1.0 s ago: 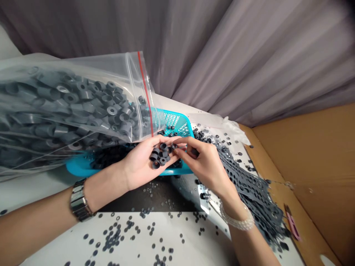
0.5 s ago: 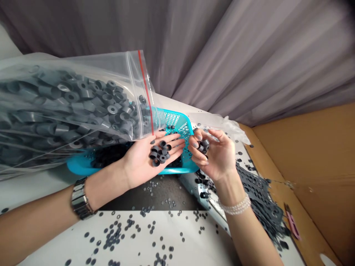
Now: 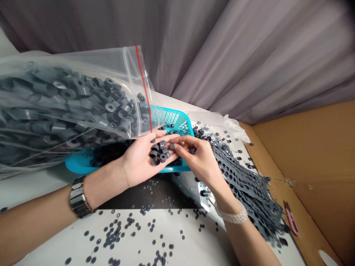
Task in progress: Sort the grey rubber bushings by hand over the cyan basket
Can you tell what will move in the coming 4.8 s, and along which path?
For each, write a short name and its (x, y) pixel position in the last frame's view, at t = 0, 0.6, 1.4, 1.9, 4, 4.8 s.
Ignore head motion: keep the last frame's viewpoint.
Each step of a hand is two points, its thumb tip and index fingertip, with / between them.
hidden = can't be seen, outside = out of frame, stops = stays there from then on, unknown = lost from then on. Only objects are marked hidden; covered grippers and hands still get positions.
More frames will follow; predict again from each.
grey rubber bushing: hidden hidden hidden (46, 178) (46, 178) (119, 159)
right hand: (176, 145)/(171, 146) (196, 142)/(190, 136) (182, 45)/(153, 49) (147, 197)/(113, 195) (2, 217)/outside unknown

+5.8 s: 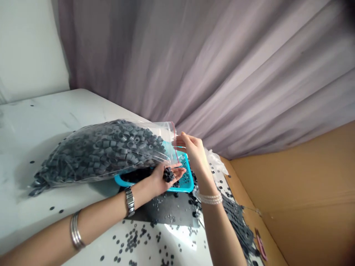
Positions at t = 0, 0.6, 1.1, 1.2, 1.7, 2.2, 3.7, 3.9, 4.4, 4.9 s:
handful of grey rubber bushings: (168, 174) (170, 169) (172, 164) (170, 167) (170, 170) stops
small bunch of grey rubber bushings: hidden hidden hidden hidden hidden hidden (196, 165) (194, 171) stops
left hand: (174, 162)/(179, 161) (193, 164)/(192, 158) (172, 159)/(180, 157) (172, 160)/(179, 158) (173, 162)/(178, 160) (176, 164)/(178, 161) (173, 162)/(175, 158) (173, 161)/(175, 159) (177, 167)/(178, 161) (176, 165)/(178, 162)
right hand: (182, 134)/(176, 141) (192, 166)/(188, 165) (193, 156)/(187, 149) (193, 158)/(187, 152) (179, 170)/(175, 163) (184, 169)/(181, 165) (201, 159)/(194, 160) (191, 162)/(188, 164) (184, 170)/(178, 165) (187, 166)/(180, 161)

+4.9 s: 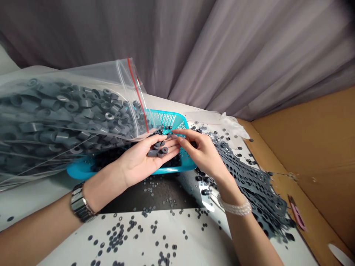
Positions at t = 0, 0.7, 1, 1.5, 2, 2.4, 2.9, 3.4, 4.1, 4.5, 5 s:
small bunch of grey rubber bushings: (193, 143) (193, 150) (195, 147) (199, 141) (191, 153) (193, 148) (196, 141) (193, 149) (190, 147) (189, 149) (203, 145)
left hand: (166, 138)/(172, 134) (170, 140)/(180, 138) (169, 138)/(182, 140) (166, 136)/(174, 136) (167, 139)/(169, 137) (163, 136)/(167, 133) (164, 137)/(173, 133) (163, 137)/(174, 132) (165, 138)/(169, 131) (167, 139)/(170, 132) (163, 133)/(176, 135)
right hand: (182, 137)/(172, 132) (182, 134)/(174, 133) (182, 135)/(178, 138) (199, 126)/(205, 140) (172, 156)/(168, 150) (179, 143)/(179, 142) (198, 130)/(198, 137) (189, 128)/(185, 136) (175, 140)/(171, 140) (174, 144)/(170, 137) (202, 127)/(200, 135)

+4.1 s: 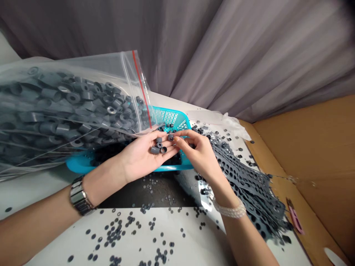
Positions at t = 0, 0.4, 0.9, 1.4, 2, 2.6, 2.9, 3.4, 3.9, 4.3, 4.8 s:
handful of grey rubber bushings: (158, 146) (158, 148) (159, 147) (163, 153) (158, 151) stops
small bunch of grey rubber bushings: (192, 146) (191, 147) (205, 144) (191, 148) (201, 144) (200, 149) (217, 143) (193, 151) hidden hidden hidden
left hand: (166, 135)/(171, 128) (168, 136)/(172, 130) (165, 130)/(177, 133) (170, 132)/(184, 138) (172, 138)/(177, 129) (170, 140)/(175, 127) (170, 140)/(173, 127) (170, 140)/(174, 127) (171, 148)/(175, 129) (173, 150)/(178, 129) (173, 149)/(172, 127)
right hand: (176, 138)/(172, 138) (175, 142)/(172, 134) (205, 126)/(202, 133) (172, 144)/(171, 147) (182, 138)/(180, 138) (187, 139)/(181, 138) (195, 137)/(193, 140) (184, 141)/(180, 139) (216, 136)/(215, 138) (214, 130)/(210, 130) (211, 133)/(208, 133)

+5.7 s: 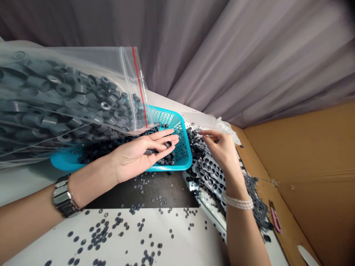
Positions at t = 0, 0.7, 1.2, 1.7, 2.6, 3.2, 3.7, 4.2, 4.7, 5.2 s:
handful of grey rubber bushings: (151, 151) (151, 151) (151, 152) (153, 154) (155, 159) stops
grey rubber bushing: (168, 144) (168, 144) (168, 143) (170, 145) (174, 151) stops
left hand: (164, 149)/(173, 129) (164, 149)/(172, 128) (164, 149)/(172, 128) (168, 149)/(175, 132) (174, 153)/(181, 140) (175, 153)/(183, 141) (175, 155)/(183, 143) stops
right hand: (204, 136)/(199, 134) (200, 132)/(190, 131) (184, 139)/(178, 136) (179, 141)/(172, 142) (178, 146)/(178, 157) stops

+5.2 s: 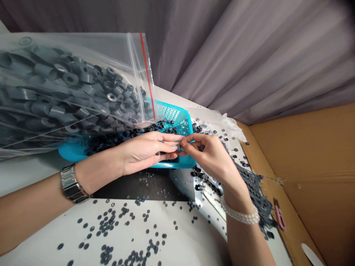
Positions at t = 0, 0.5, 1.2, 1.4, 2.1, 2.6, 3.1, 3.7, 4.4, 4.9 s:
right hand: (184, 143)/(183, 152) (183, 143)/(182, 152) (186, 142)/(183, 148) (199, 135)/(197, 141) (183, 145)/(182, 154) (184, 145)/(183, 153) (194, 139)/(191, 144) (185, 144)/(183, 153) (189, 144)/(184, 149) (184, 145)/(181, 149)

